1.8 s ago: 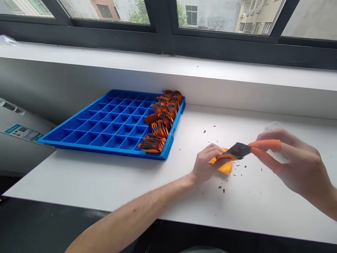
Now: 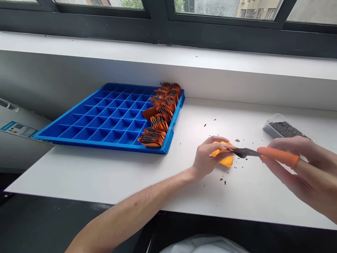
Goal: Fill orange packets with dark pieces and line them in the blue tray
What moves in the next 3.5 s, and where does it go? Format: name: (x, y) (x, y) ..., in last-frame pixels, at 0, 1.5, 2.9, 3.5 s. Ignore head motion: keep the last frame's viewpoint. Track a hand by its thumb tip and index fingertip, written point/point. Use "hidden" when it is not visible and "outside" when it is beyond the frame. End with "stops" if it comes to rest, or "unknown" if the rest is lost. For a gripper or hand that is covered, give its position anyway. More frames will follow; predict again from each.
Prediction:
flat dark piece: (244, 153) (237, 150) hidden hidden
left hand: (233, 152)/(234, 149) (232, 153)/(232, 151) (230, 154)/(234, 150) (221, 147)/(229, 148)
right hand: (268, 151)/(271, 162) (257, 149)/(255, 153) (246, 163)/(229, 149) (239, 155)/(226, 148)

